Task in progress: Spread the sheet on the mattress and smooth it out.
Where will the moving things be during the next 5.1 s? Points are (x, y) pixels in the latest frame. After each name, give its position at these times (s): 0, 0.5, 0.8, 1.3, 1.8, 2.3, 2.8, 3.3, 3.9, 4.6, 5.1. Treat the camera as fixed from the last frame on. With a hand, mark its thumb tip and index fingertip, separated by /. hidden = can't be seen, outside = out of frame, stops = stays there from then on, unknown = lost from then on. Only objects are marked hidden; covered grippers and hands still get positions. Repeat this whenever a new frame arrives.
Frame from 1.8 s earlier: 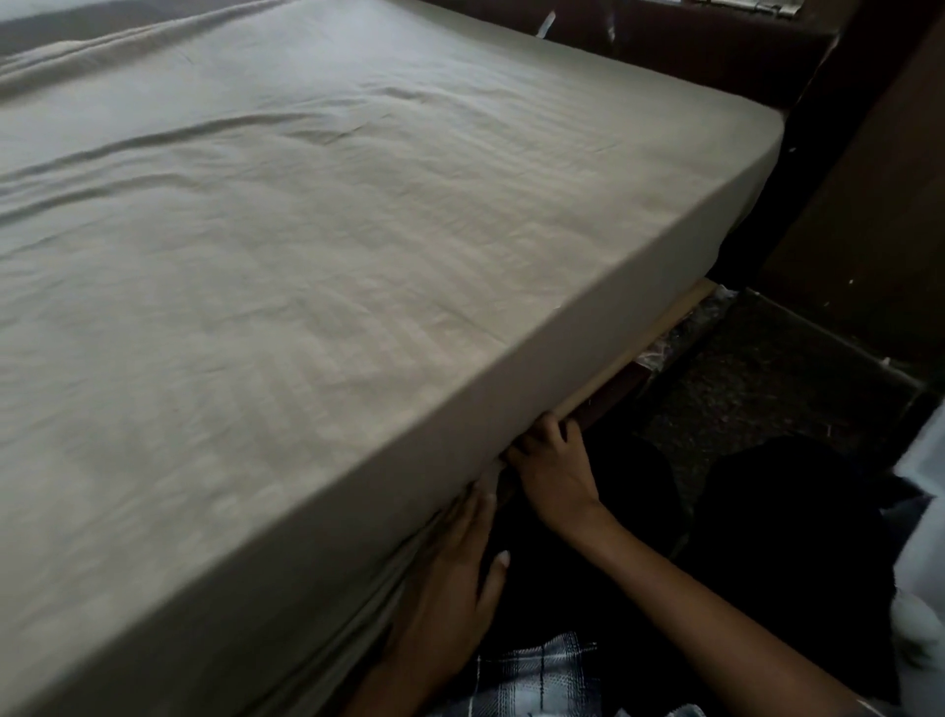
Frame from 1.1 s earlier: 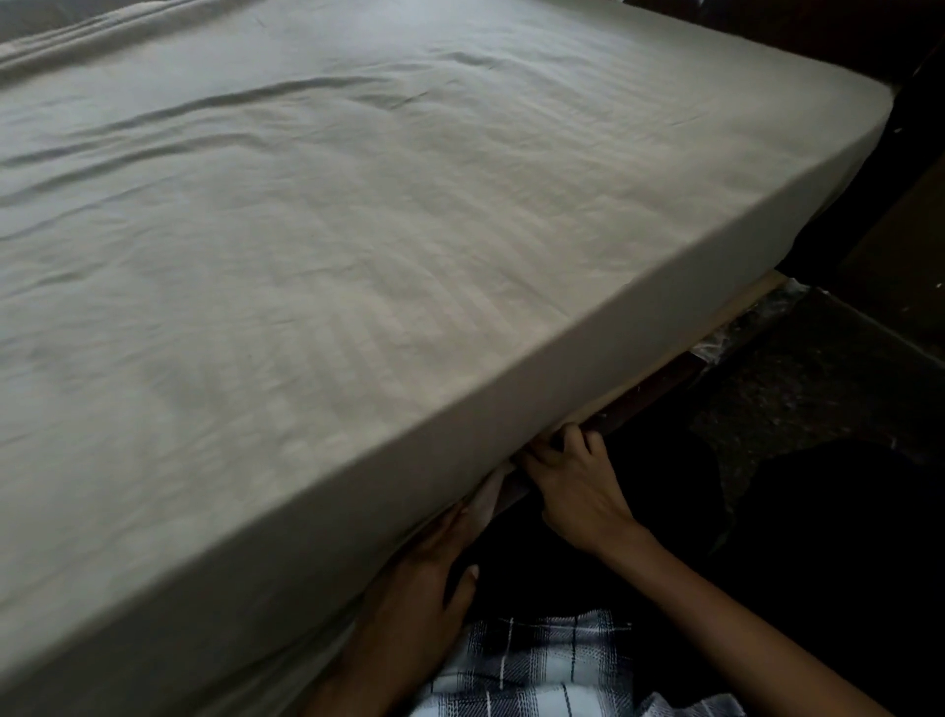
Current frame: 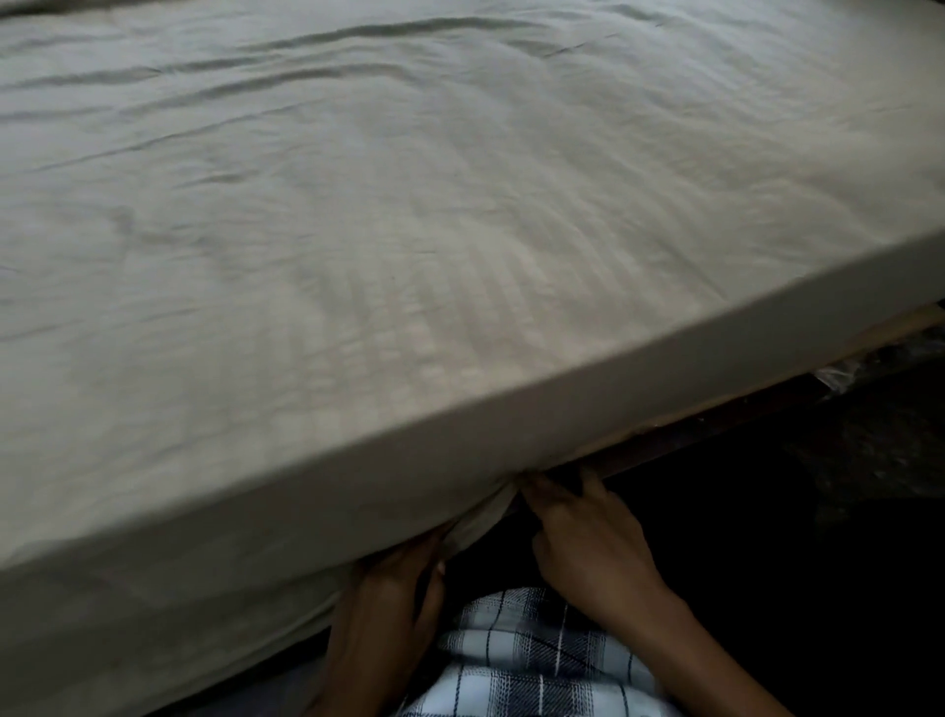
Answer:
beige striped bed sheet: (428, 244) (421, 247) (400, 257) (372, 260) (343, 262) (293, 265) (246, 283) (228, 284) (161, 306) (120, 311) (67, 327)
left hand: (438, 569)/(454, 522) (364, 570)/(375, 542) (386, 564)/(387, 533) (341, 542)/(352, 533) (363, 578)/(366, 533) (295, 587)/(325, 549) (272, 622)/(262, 578) (269, 601)/(261, 588) (184, 645)/(177, 617) (116, 666)/(131, 650) (73, 693)/(59, 659)
right hand: (536, 523)/(516, 455) (504, 559)/(481, 506) (498, 583)/(484, 506) (450, 595)/(427, 533) (434, 616)/(423, 530) (364, 639)/(360, 568) (359, 680)/(351, 572) (295, 618)/(249, 553) (299, 694)/(280, 580) (227, 658)/(105, 638) (203, 662)/(115, 621)

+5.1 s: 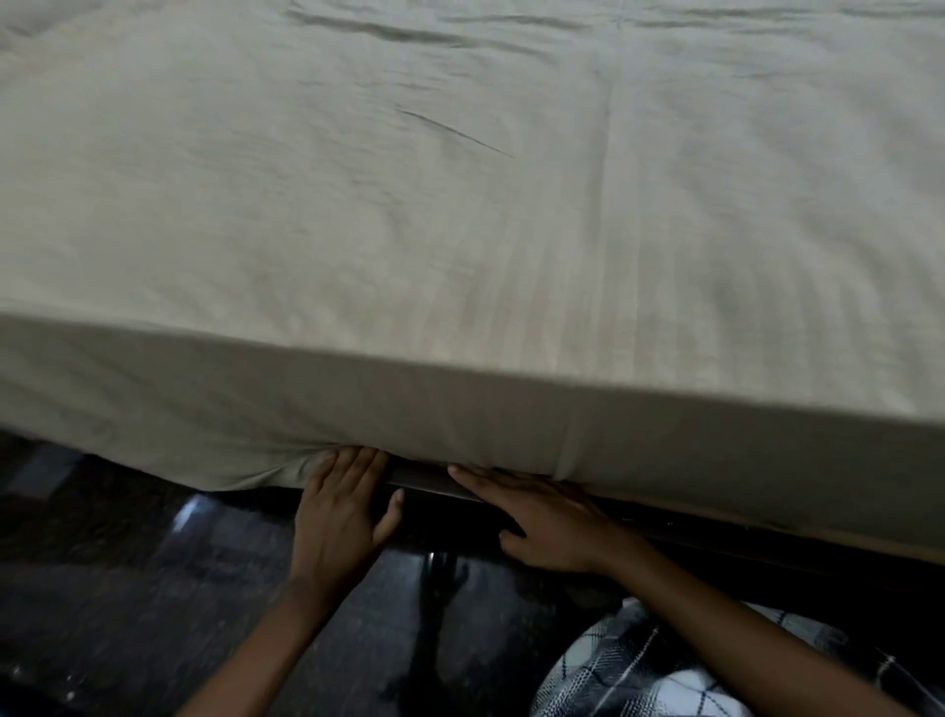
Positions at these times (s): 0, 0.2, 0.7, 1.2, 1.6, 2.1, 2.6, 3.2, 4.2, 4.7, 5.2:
beige striped bed sheet: (509, 214) (506, 219) (468, 214) (438, 223) (441, 221) (429, 220) (434, 215) (432, 224) (582, 228) (584, 244) (529, 293)
left hand: (393, 490)/(382, 460) (410, 476)/(389, 462) (336, 482)/(330, 451) (357, 477)/(334, 444) (306, 461)/(311, 447) (247, 460)/(252, 451) (223, 463)/(218, 452) (249, 449)/(266, 416) (310, 446)/(292, 420) unknown
right hand: (494, 528)/(448, 457) (497, 535)/(448, 459) (503, 526)/(446, 458) (510, 537)/(451, 461) (530, 566)/(461, 481) (515, 530)/(449, 460) (522, 548)/(451, 467) (511, 529)/(448, 457) (618, 581)/(556, 494) (596, 631)/(557, 520) (633, 572)/(545, 469)

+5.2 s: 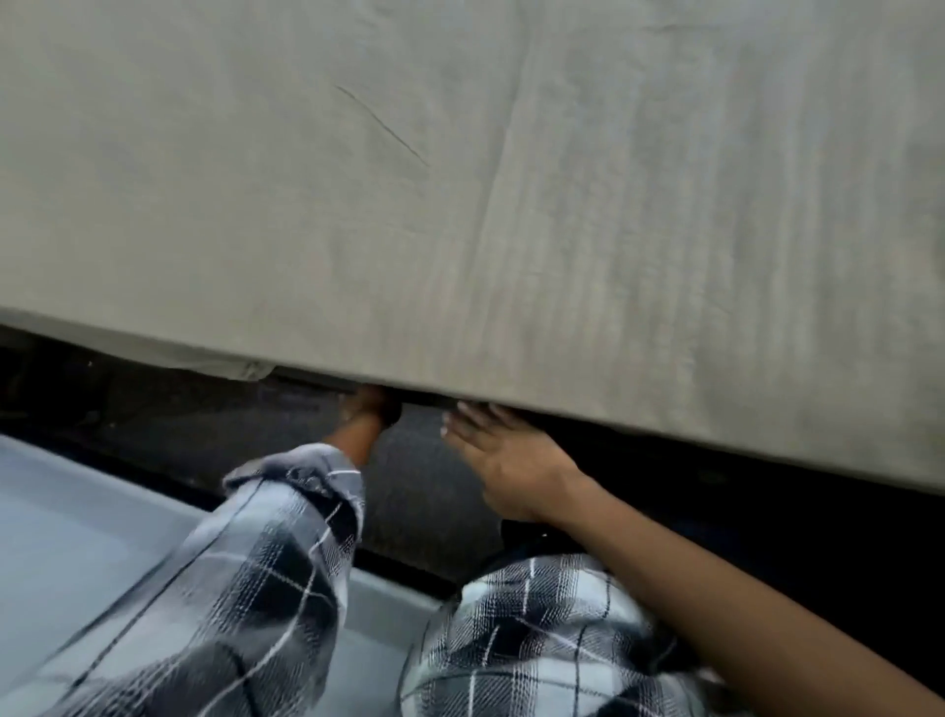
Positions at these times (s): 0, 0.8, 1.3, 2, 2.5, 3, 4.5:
beige striped bed sheet: (517, 185) (517, 185) (517, 185) (517, 185) (249, 222) (261, 236) (210, 246)
left hand: (404, 385)/(379, 381) (402, 456)/(420, 455) (130, 478)/(172, 442) (47, 400)/(88, 384) (208, 400)/(224, 405) (221, 398)/(231, 390) (196, 385)/(186, 355)
right hand: (476, 473)/(441, 419) (421, 475)/(433, 462) (157, 486)/(195, 460) (85, 414)/(126, 386) (224, 398)/(240, 367) (234, 392)/(262, 365) (191, 369)/(230, 344)

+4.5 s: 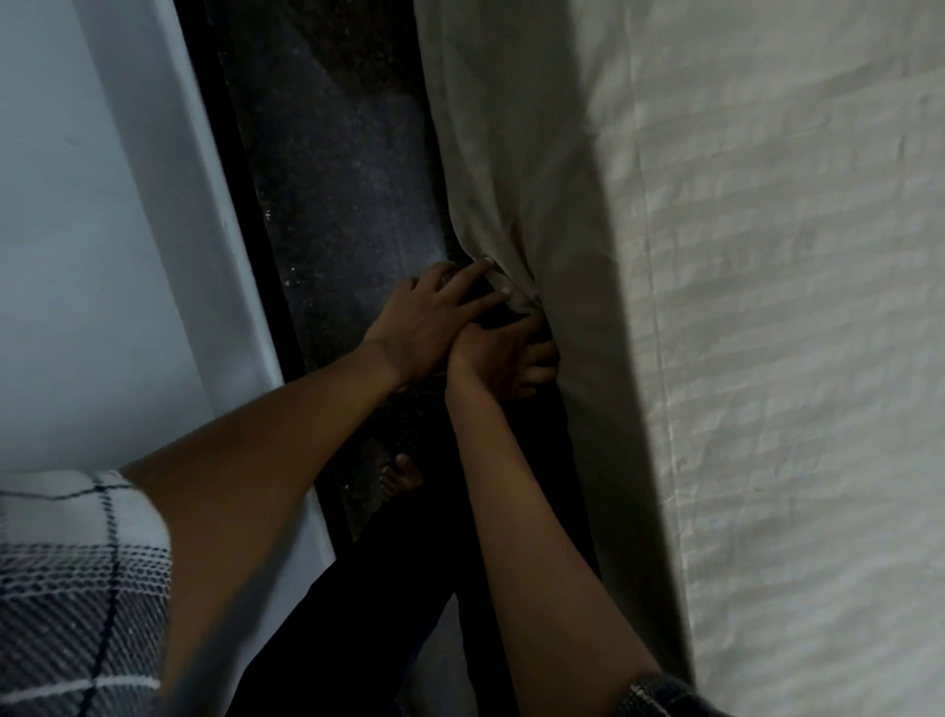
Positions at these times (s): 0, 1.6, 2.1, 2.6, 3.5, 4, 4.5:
beige striped bed sheet: (738, 310) (724, 211) (702, 160) (698, 152) (682, 109) (687, 119) (675, 66)
left hand: (471, 324)/(510, 280) (476, 205)/(500, 183) (487, 185)/(502, 151) (456, 127)/(468, 72) (466, 70)/(467, 50) (469, 68)/(455, 48) (460, 11)/(456, 27)
right hand: (493, 305)/(543, 318) (455, 260)/(518, 235) unknown

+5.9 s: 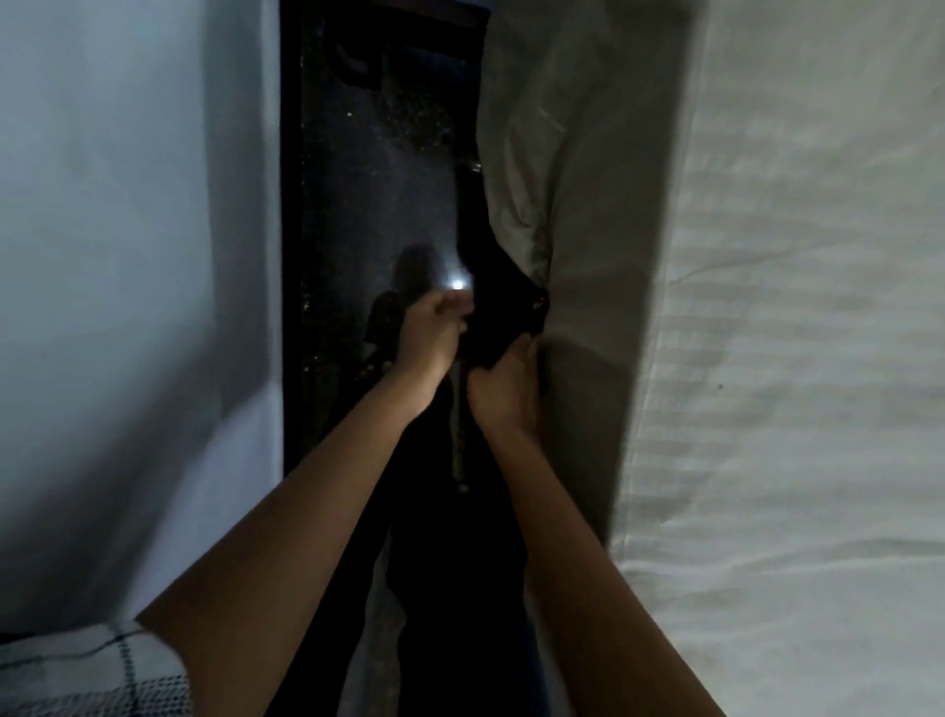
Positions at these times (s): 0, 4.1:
beige striped bed sheet: (753, 362) (848, 245)
left hand: (457, 316)/(469, 304) (454, 355)/(477, 346)
right hand: (485, 370)/(528, 337) (461, 340)/(450, 303)

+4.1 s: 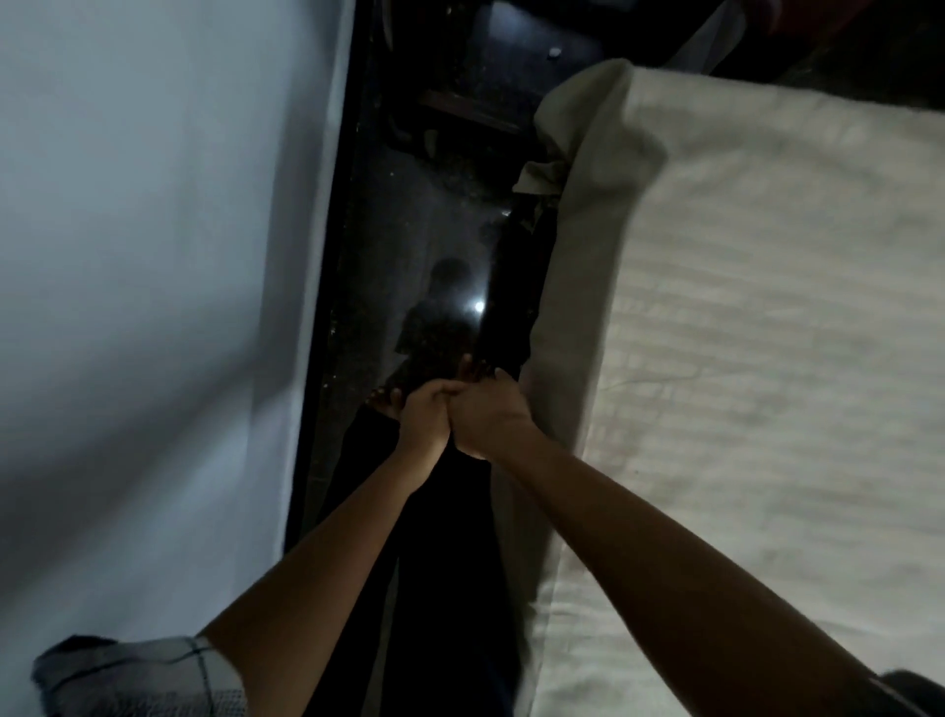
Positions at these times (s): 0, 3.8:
beige striped bed sheet: (760, 370) (842, 391)
left hand: (446, 397)/(466, 392) (545, 198)/(572, 191)
right hand: (450, 392)/(447, 357) (723, 153)/(699, 155)

